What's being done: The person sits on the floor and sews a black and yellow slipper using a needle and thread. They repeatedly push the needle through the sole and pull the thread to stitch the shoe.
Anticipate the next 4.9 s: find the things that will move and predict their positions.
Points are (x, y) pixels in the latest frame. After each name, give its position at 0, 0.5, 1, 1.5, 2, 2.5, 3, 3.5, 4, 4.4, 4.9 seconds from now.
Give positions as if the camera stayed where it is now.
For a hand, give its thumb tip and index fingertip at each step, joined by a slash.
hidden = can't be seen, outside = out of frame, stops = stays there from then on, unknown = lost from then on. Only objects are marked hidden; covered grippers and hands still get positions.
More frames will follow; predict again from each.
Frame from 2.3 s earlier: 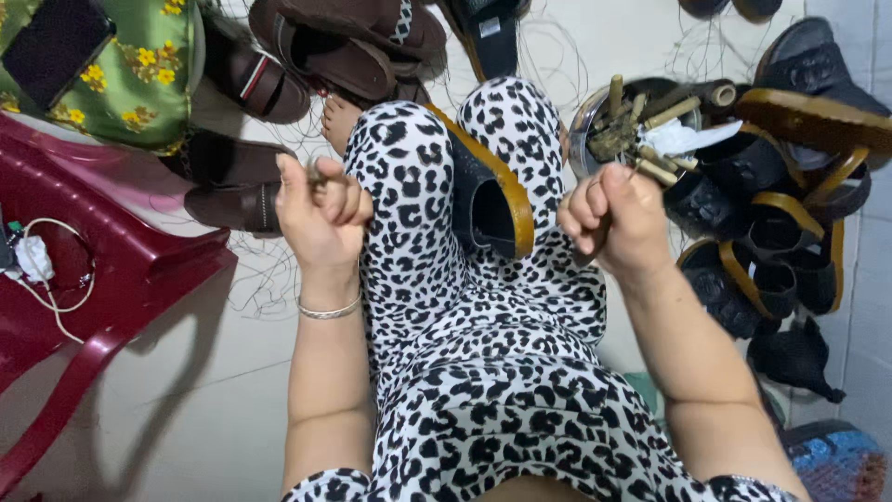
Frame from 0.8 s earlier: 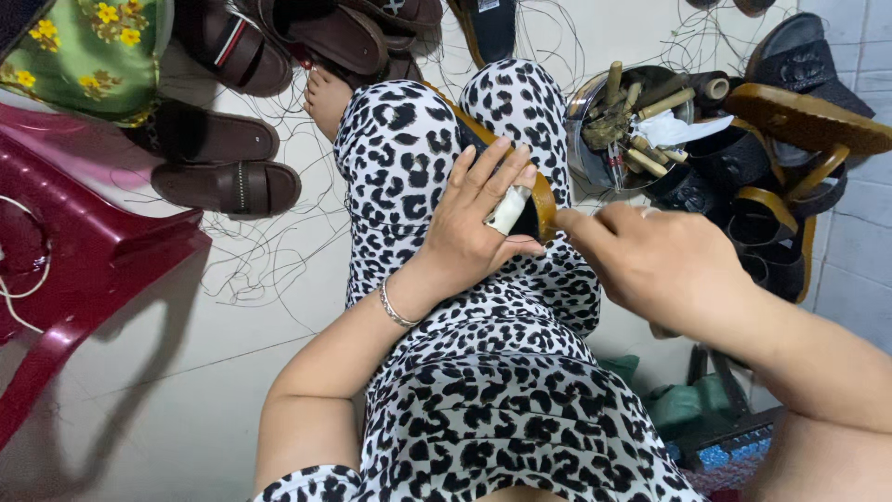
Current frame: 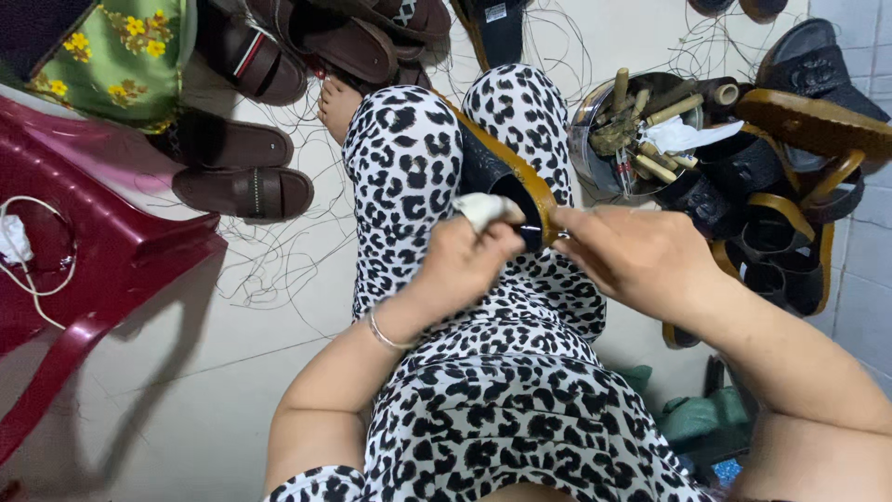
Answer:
sewing awl needle: (560, 236) (602, 244) (524, 263) (537, 264) (775, 178) (583, 269) (608, 257) (572, 241) (588, 242) (565, 227) (561, 228)
thin dark sewing thread: (527, 229) (559, 242) (498, 249) (514, 264) (560, 237) (560, 236) (558, 250) (504, 234) (511, 233) (518, 232) (527, 229)
left hand: (519, 242)/(525, 223) (524, 240)/(517, 236) (481, 250)/(510, 221) (501, 306)/(537, 281) (454, 295)/(442, 308) (230, 168)/(277, 172) (561, 263)/(544, 212) (307, 169)/(284, 154) (555, 260)/(529, 183) (551, 256)/(525, 180) (515, 250)/(527, 240)
right hand: (566, 238)/(556, 213) (612, 254)/(591, 246) (530, 274)/(508, 258) (521, 269)/(519, 256) (811, 130)/(835, 99) (612, 256)/(588, 284) (581, 247)/(572, 230) (604, 262)/(564, 227) (670, 281)/(580, 227) (567, 241)/(576, 219) (569, 240)/(563, 210)

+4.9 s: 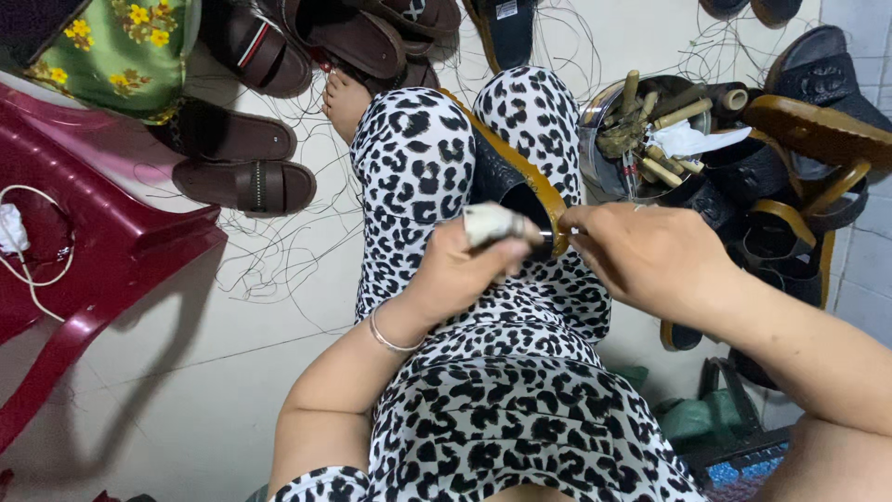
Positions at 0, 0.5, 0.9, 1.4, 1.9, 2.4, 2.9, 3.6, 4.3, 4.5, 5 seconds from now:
black slipper with yellow sole: (513, 179) (521, 188) (522, 182) (522, 182) (522, 182) (522, 182) (522, 182) (491, 145) (505, 149) (505, 147) (505, 140)
sewing awl needle: (569, 231) (638, 253) (624, 282) (571, 274) (782, 171) (598, 272) (575, 288) (562, 228) (594, 256) (571, 248) (588, 257)
thin dark sewing thread: (537, 233) (578, 247) (578, 281) (543, 257) (582, 239) (568, 246) (541, 269) hidden hidden (526, 244) (530, 243)
left hand: (524, 254)/(536, 243) (525, 230)/(527, 195) (512, 228)/(519, 205) (539, 263)/(544, 230) (488, 282)/(491, 288) (288, 169)/(339, 172) (539, 262)/(550, 228) (534, 256)/(535, 216) (436, 222)/(426, 172) (540, 269)/(518, 183) (556, 265)/(548, 187)
right hand: (577, 244)/(572, 214) (649, 266)/(631, 223) (597, 299)/(572, 305) (565, 283)/(537, 271) (766, 132)/(795, 108) (630, 235)/(601, 280) (538, 285)/(529, 273) (548, 216)/(540, 189) (598, 275)/(579, 224) (592, 274)/(565, 241) (637, 279)/(575, 242)

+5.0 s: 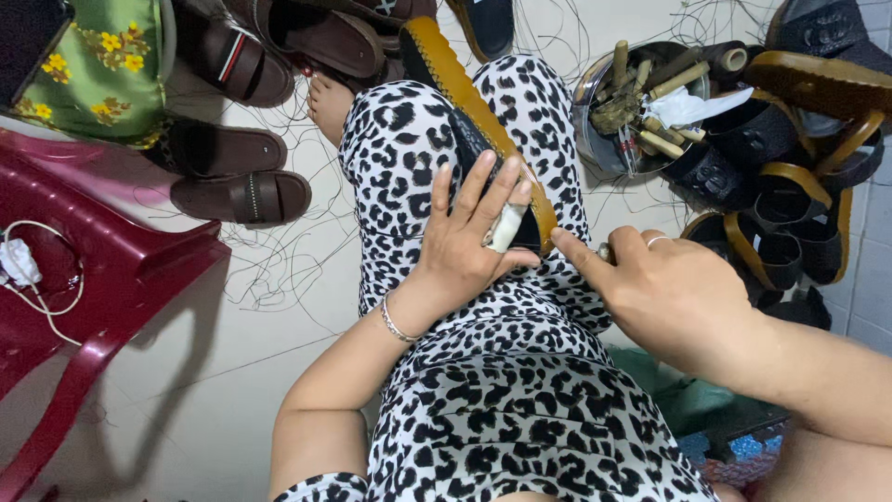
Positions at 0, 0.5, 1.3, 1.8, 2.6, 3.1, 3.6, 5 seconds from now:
sewing awl needle: (578, 251) (552, 242) (645, 263) (610, 301) (604, 235) (594, 252) (639, 206) (550, 238)
thin dark sewing thread: (517, 242) (521, 241) (577, 254) (563, 283) (535, 245) (479, 240) (653, 187) hidden
left hand: (545, 263)/(530, 183) (527, 256)/(503, 228) (504, 234)/(512, 215) (482, 228)/(491, 219) (414, 256)/(456, 251) (297, 170)/(351, 173) (304, 205)/(334, 227) (534, 259)/(506, 191)
right hand: (630, 271)/(564, 236) (557, 246)/(554, 230) (650, 282)/(631, 226) (576, 298)/(572, 318) (600, 217)/(594, 176) (611, 188)/(597, 236) (612, 227)/(611, 141) (545, 253)/(565, 235)

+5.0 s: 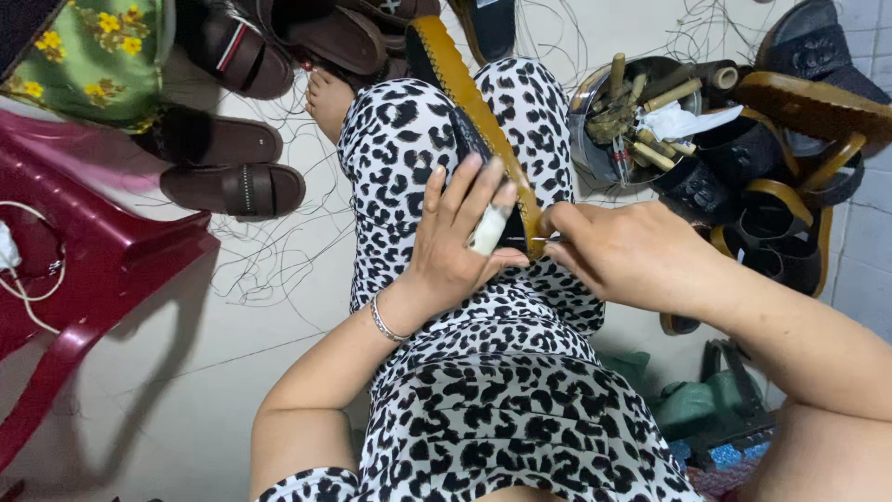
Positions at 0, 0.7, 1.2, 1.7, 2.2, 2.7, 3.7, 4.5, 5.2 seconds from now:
sewing awl needle: (549, 238) (573, 243) (597, 254) (650, 198) (565, 252) (585, 259) (562, 207) (589, 247) (565, 257)
thin dark sewing thread: hidden (530, 233) (549, 247) (555, 221) (512, 248) (476, 244) hidden hidden hidden
left hand: (532, 259)/(508, 191) (521, 251)/(523, 227) (488, 232)/(492, 202) (475, 244)/(493, 218) (432, 257)/(469, 237) (299, 163)/(351, 176) (495, 257)/(462, 223) (395, 230)/(327, 180) (528, 274)/(506, 203)
right hand: (545, 252)/(564, 236) (603, 261)/(570, 237) (573, 256)/(569, 278) (648, 164)/(633, 171) (550, 261)/(531, 229) (610, 198)/(595, 248) (541, 207)/(531, 166) (590, 261)/(572, 209) (613, 272)/(548, 247)

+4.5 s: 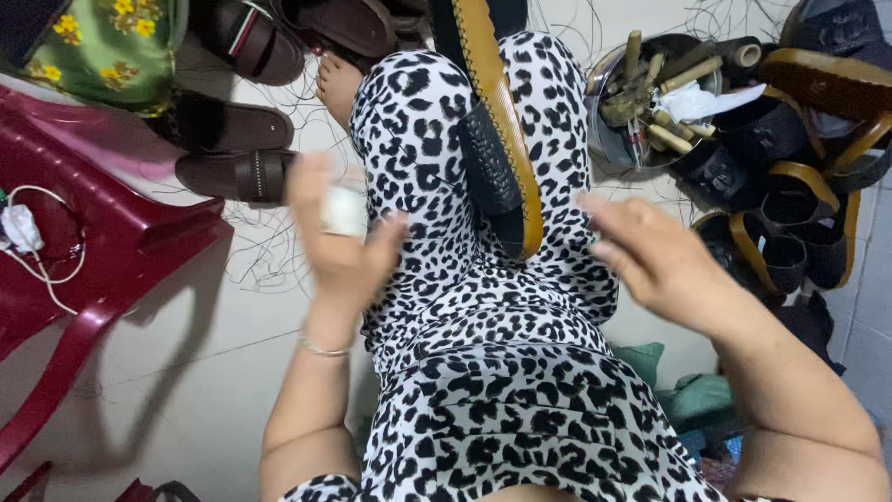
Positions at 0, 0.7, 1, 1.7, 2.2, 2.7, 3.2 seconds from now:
sewing awl needle: (596, 234) (573, 245) (555, 240) (538, 236) (535, 239) (536, 242) (575, 258)
thin dark sewing thread: hidden hidden hidden (324, 253) (509, 245) (511, 249) (531, 241)
left hand: (399, 215)/(330, 164) (535, 263)/(512, 189) (535, 258)/(509, 184) (295, 215)/(271, 210) (513, 261)/(488, 272) (526, 301)/(532, 288) (520, 244)/(515, 236)
right hand: (598, 249)/(579, 195) (622, 261)/(555, 235) (592, 253)/(554, 228) (544, 247)/(562, 239) (551, 248)/(565, 251) (547, 248)/(557, 248) (607, 263)/(567, 232)

